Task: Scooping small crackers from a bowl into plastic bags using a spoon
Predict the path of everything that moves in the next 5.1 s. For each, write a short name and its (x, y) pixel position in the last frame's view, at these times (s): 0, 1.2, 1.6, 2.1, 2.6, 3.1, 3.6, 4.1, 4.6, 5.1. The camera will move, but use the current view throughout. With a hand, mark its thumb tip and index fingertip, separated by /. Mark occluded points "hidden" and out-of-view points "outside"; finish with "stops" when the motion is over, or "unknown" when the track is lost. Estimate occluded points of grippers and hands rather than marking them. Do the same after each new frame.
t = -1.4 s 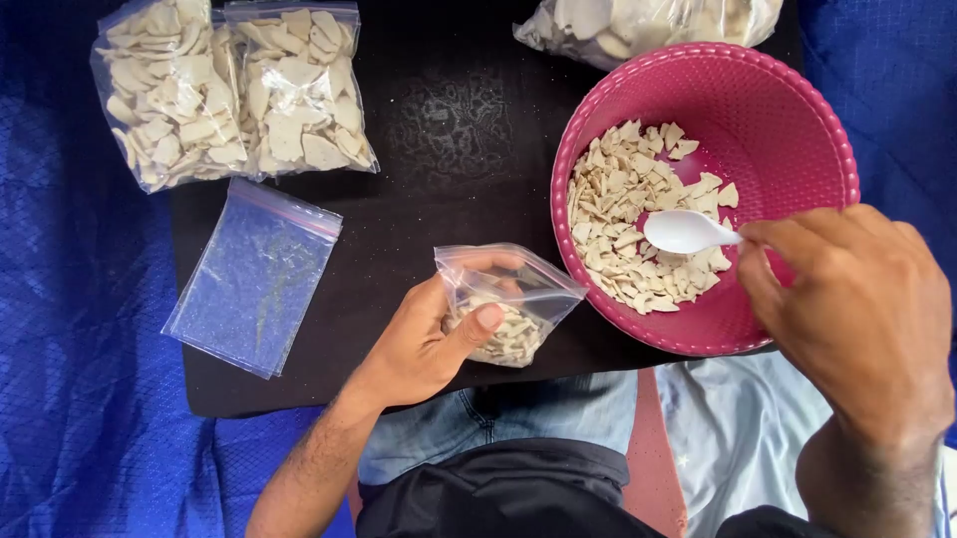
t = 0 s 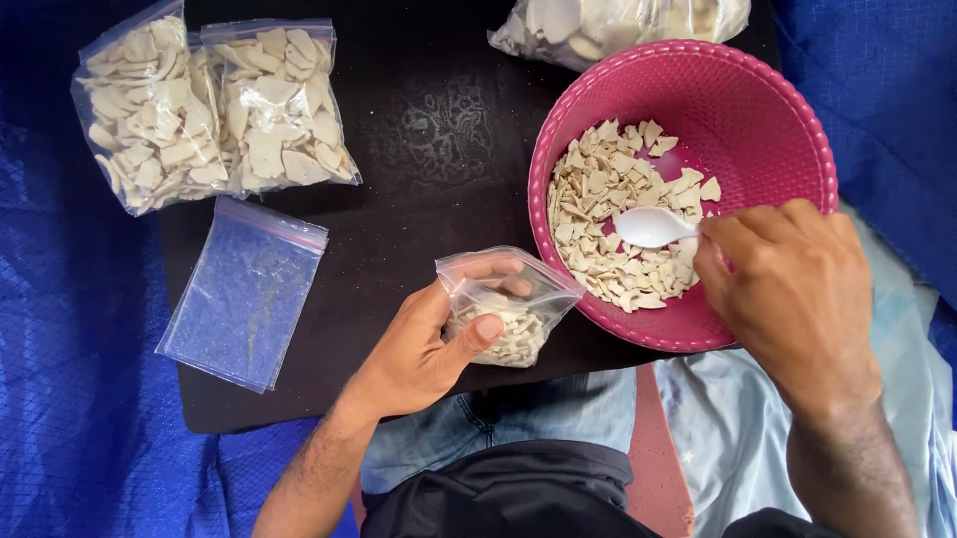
white plastic spoon: (685, 229) (677, 231) (694, 241) (677, 265) (697, 256) (667, 241) (694, 258) (686, 233) (669, 244) (663, 267)
small zip bag partly filled with crackers: (507, 308) (523, 313) (521, 311) (538, 324) (531, 316) (535, 317) (533, 325) (523, 319) (520, 317) (529, 318)
left hand: (494, 318)/(516, 269) (480, 318)/(532, 271) (470, 295)/(533, 268) (492, 305)/(548, 273) (488, 301)/(542, 270) (493, 302)/(544, 271) (489, 304)/(549, 275) (477, 296)/(538, 270) (473, 295)/(533, 271) (497, 297)/(535, 260)
right hand: (705, 236)/(720, 246) (697, 238)/(712, 246) (725, 242)/(723, 243) (708, 258)/(715, 268) (715, 262)/(723, 253) (688, 245)/(691, 242) (723, 256)/(728, 262) (705, 244)/(719, 242) (692, 249)/(690, 245) (697, 268)/(706, 271)

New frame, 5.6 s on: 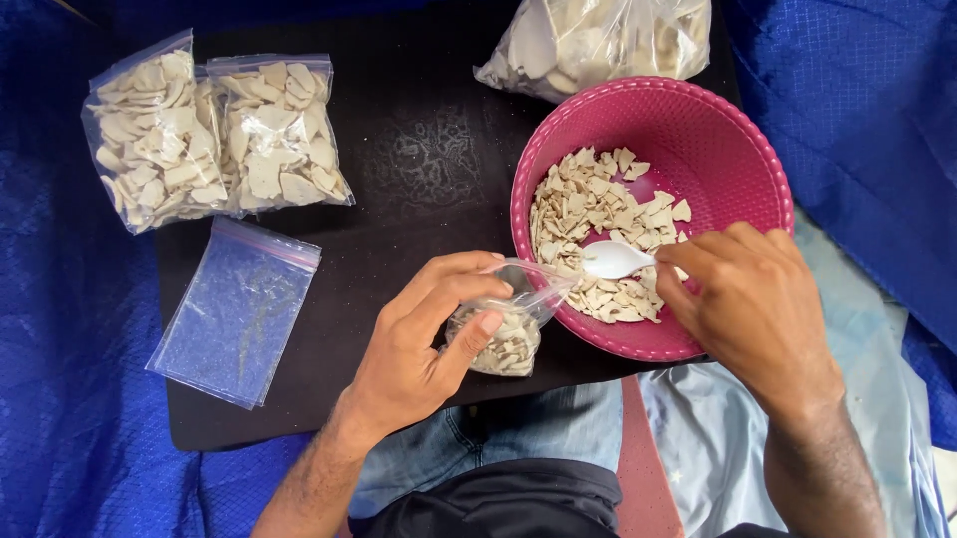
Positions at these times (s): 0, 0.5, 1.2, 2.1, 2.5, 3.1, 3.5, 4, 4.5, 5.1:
white plastic spoon: (643, 260) (673, 240) (674, 261) (670, 252) (655, 258) (670, 234) (637, 257) (656, 265) (640, 251) (670, 248)
left hand: (491, 315)/(505, 291) (491, 318)/(499, 315) (500, 323)/(508, 320) (488, 320)/(496, 316) (486, 326)/(494, 323) (483, 325)/(492, 321) (485, 323)/(493, 319) (496, 325)/(504, 321) (483, 325)/(489, 321) (497, 325)/(502, 321)
right hand: (662, 267)/(664, 262) (694, 246)/(704, 251) (703, 259)/(707, 265) (694, 251)/(691, 254) (674, 257)/(676, 257) (689, 237)/(700, 243) (655, 258)/(654, 252) (677, 264)/(685, 275) (659, 255)/(661, 257) (693, 244)/(696, 248)

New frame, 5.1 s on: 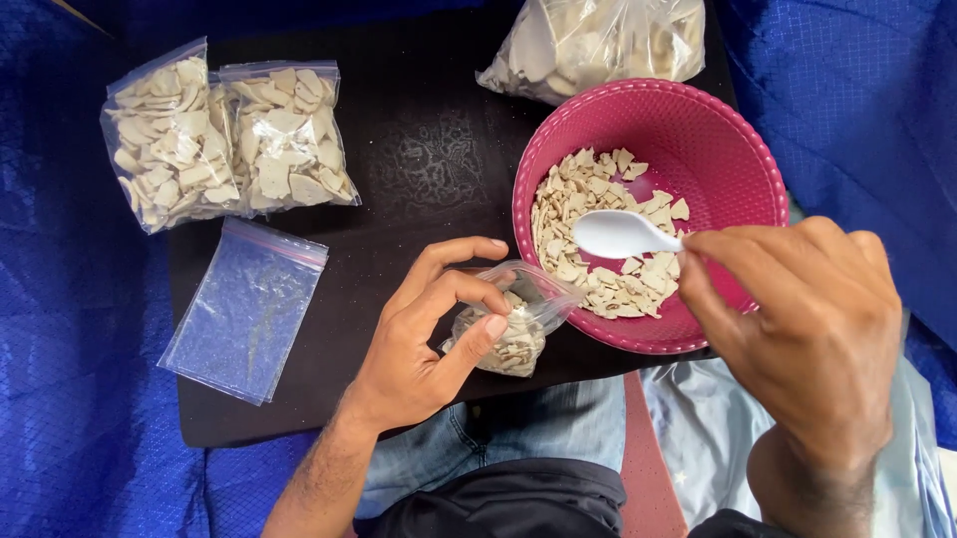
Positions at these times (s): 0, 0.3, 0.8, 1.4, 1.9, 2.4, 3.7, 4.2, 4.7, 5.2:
white plastic spoon: (665, 242) (639, 242) (675, 255) (639, 243) (671, 252) (656, 238) (637, 250) (672, 267) (629, 243) (674, 259)
left hand: (498, 316)/(503, 313) (492, 318)/(494, 315) (501, 313)/(508, 310) (491, 316)/(499, 313) (507, 311)/(514, 305) (509, 308)/(502, 319) (517, 334)/(509, 331) (528, 342)/(516, 329) (527, 343)/(499, 337) (530, 336)/(505, 330)
right hand: (687, 238)/(690, 242) (654, 251)/(658, 247) (698, 256)/(702, 256) (651, 251)/(653, 249) (695, 255)/(695, 254) (673, 241)/(688, 259) (656, 253)/(654, 254) (695, 269)/(702, 274) (645, 247)/(644, 248) (697, 264)/(701, 266)

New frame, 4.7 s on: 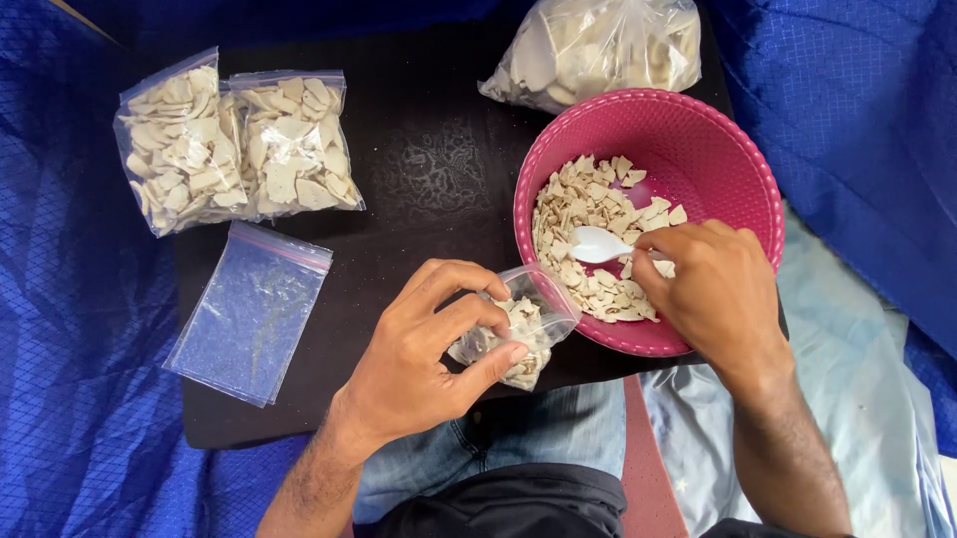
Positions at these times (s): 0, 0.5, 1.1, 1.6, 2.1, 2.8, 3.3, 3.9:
white plastic spoon: (627, 248) (669, 262) (628, 258) (657, 271) (636, 253) (657, 243) (656, 252) (654, 242)
left hand: (525, 343)/(498, 337) (528, 337)/(505, 331) (517, 338)/(510, 335) (529, 342)/(526, 337) (521, 343)/(521, 340) (518, 341)/(514, 336) (523, 340)/(516, 334) (522, 336)/(514, 326)
right hand: (642, 252)/(641, 253) (692, 267)/(695, 269) (644, 259)/(644, 265) (682, 271)/(684, 279) (656, 256)/(653, 261) (676, 249)/(684, 257) (677, 254)/(674, 255) (671, 250)/(684, 264)

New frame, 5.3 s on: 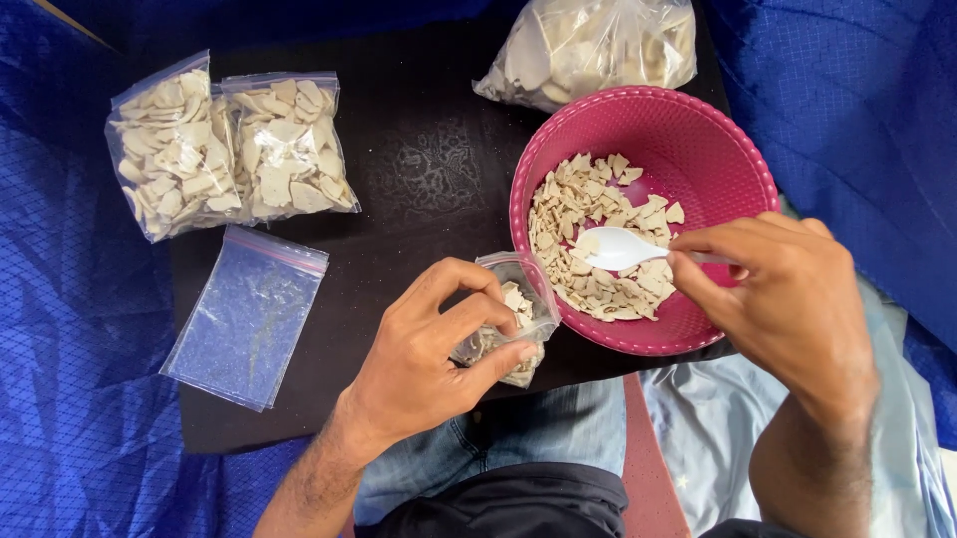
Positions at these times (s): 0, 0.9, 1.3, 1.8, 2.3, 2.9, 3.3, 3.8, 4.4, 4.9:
white plastic spoon: (656, 251) (634, 246) (667, 269) (622, 243) (647, 239) (652, 246) (645, 260) (649, 224) (628, 258) (642, 240)
small zip bag partly filled with crackers: (514, 315) (520, 299) (524, 303) (515, 311) (495, 295) (504, 299) (508, 291) stops
left hand: (533, 339)/(506, 330) (552, 340)/(536, 328) (559, 343)/(549, 343) (495, 326)/(519, 323) (490, 293)/(480, 291) (497, 309)/(496, 310) (498, 292)/(497, 293) (513, 319)/(509, 313) (502, 311)/(501, 311) (516, 327)/(509, 318)
right hand: (676, 254)/(673, 257) (651, 248)/(650, 255) (692, 264)/(696, 275) (642, 245)/(641, 250) (672, 238)/(667, 242) (671, 246)/(670, 252) (663, 261)/(662, 260) (671, 228)/(677, 229) (640, 259)/(644, 261) (660, 239)/(666, 249)

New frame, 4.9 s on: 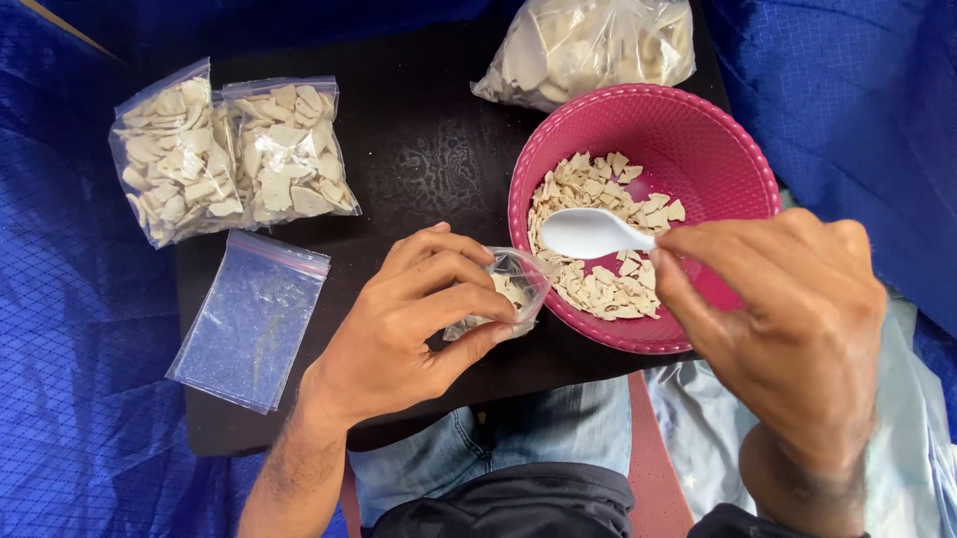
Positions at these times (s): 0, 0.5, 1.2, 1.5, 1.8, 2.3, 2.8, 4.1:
white plastic spoon: (637, 239) (623, 253) (645, 229) (615, 256) (645, 251) (654, 253) (648, 268) (642, 252)
small zip bag partly filled with crackers: (507, 293) (504, 299) (501, 295) (500, 297) (503, 294) (490, 300) (481, 299) (391, 313)
left hand: (512, 328)/(505, 319) (485, 322)/(488, 325) (509, 325)/(495, 308) (497, 306)/(492, 300) (501, 308)/(507, 303) (491, 310)/(503, 301) (477, 298)/(480, 295) (357, 355)/(345, 278)
right hand: (655, 238)/(660, 248) (639, 253)/(640, 259) (658, 233)/(664, 237) (629, 256)/(635, 266) (669, 250)/(663, 258) (669, 264)/(676, 252) (607, 339)/(624, 293) (434, 329)/(447, 286)

